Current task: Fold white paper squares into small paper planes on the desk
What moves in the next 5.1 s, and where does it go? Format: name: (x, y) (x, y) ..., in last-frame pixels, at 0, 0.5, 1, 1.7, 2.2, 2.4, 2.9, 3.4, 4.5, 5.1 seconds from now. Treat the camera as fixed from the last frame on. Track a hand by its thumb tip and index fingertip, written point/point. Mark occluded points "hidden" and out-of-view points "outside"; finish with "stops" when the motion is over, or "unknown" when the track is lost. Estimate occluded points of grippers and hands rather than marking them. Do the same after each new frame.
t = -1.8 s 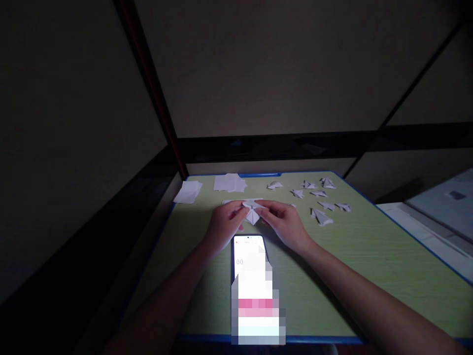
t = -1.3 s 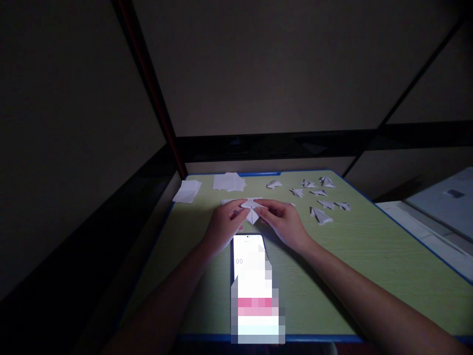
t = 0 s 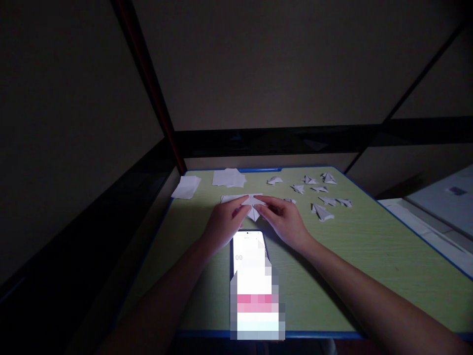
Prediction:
left hand: (249, 208)/(251, 197) (250, 208)/(250, 196) (248, 207)/(251, 201) (252, 209)/(251, 212) (250, 209)/(250, 213) (251, 211)/(252, 215) (252, 210)/(254, 214) (251, 211)/(252, 213) (250, 211)/(253, 208) (246, 205)/(248, 202)
right hand: (256, 206)/(250, 199) (256, 206)/(251, 198) (256, 204)/(252, 205) (257, 205)/(258, 209) (255, 208)/(257, 210) (255, 207)/(257, 209) (253, 207)/(256, 209) (254, 206)/(255, 211) stops

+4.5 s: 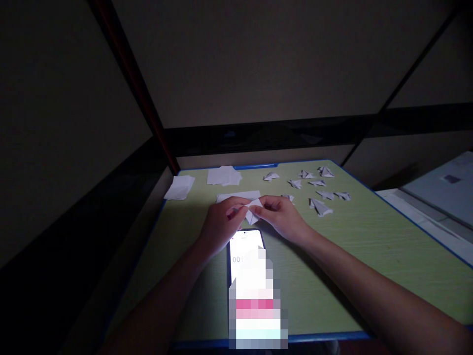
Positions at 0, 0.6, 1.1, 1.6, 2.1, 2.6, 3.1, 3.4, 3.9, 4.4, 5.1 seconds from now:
left hand: (246, 210)/(250, 206) (242, 204)/(244, 201) (243, 204)/(246, 211) (245, 205)/(249, 208) (240, 201)/(244, 204) (242, 202)/(242, 207) (242, 204)/(244, 209) (242, 204)/(243, 206) (243, 207)/(245, 208) (246, 209)/(254, 205) (248, 210)/(253, 200)
right hand: (249, 208)/(251, 214) (253, 204)/(252, 213) (250, 207)/(250, 213) (250, 209)/(248, 212) (254, 211)/(247, 204) (252, 210)/(245, 206) (253, 209)/(248, 204) (255, 208)/(245, 205) (252, 209)/(246, 206) (250, 210)/(248, 210) (249, 207)/(252, 205)

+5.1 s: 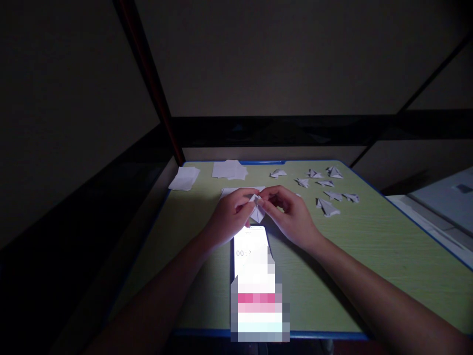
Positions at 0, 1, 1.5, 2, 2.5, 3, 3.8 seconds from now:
partly folded white paper: (256, 207) (253, 206) (253, 206) (246, 199) stops
left hand: (254, 204)/(259, 195) (260, 207)/(259, 196) (258, 206)/(258, 197) (246, 199)/(246, 194) stops
right hand: (256, 201)/(258, 200) (254, 202)/(257, 207) (255, 202)/(256, 207) (257, 250)/(236, 254) (259, 298)/(239, 311) (270, 277)/(248, 290) (277, 290)/(248, 310)

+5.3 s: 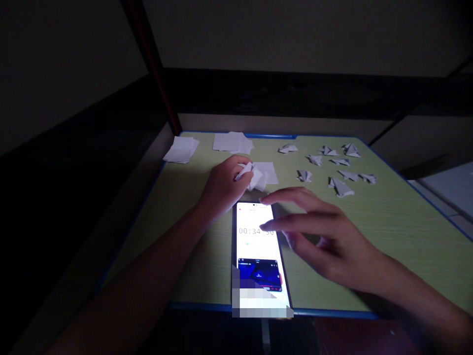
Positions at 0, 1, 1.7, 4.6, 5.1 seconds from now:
partly folded white paper: (251, 176) (249, 176) (251, 177) (271, 189) (270, 189)
right hand: (285, 228)/(260, 234) (267, 271)/(246, 221) (273, 198)/(273, 188) (273, 186)/(274, 187) (273, 188)/(275, 187)

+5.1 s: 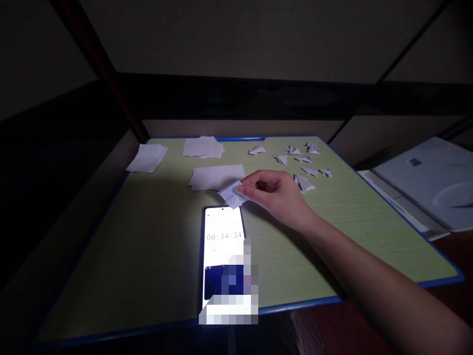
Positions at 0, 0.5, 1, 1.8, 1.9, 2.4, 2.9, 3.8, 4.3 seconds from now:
partly folded white paper: (233, 194) (235, 191) (237, 191) (222, 184) (224, 182) (222, 181) (224, 182) stops
right hand: (233, 193)/(239, 192) (237, 187)/(241, 189) (234, 185)/(241, 189) (222, 174)/(228, 181) (225, 171)/(229, 182) (224, 180)/(230, 184) stops

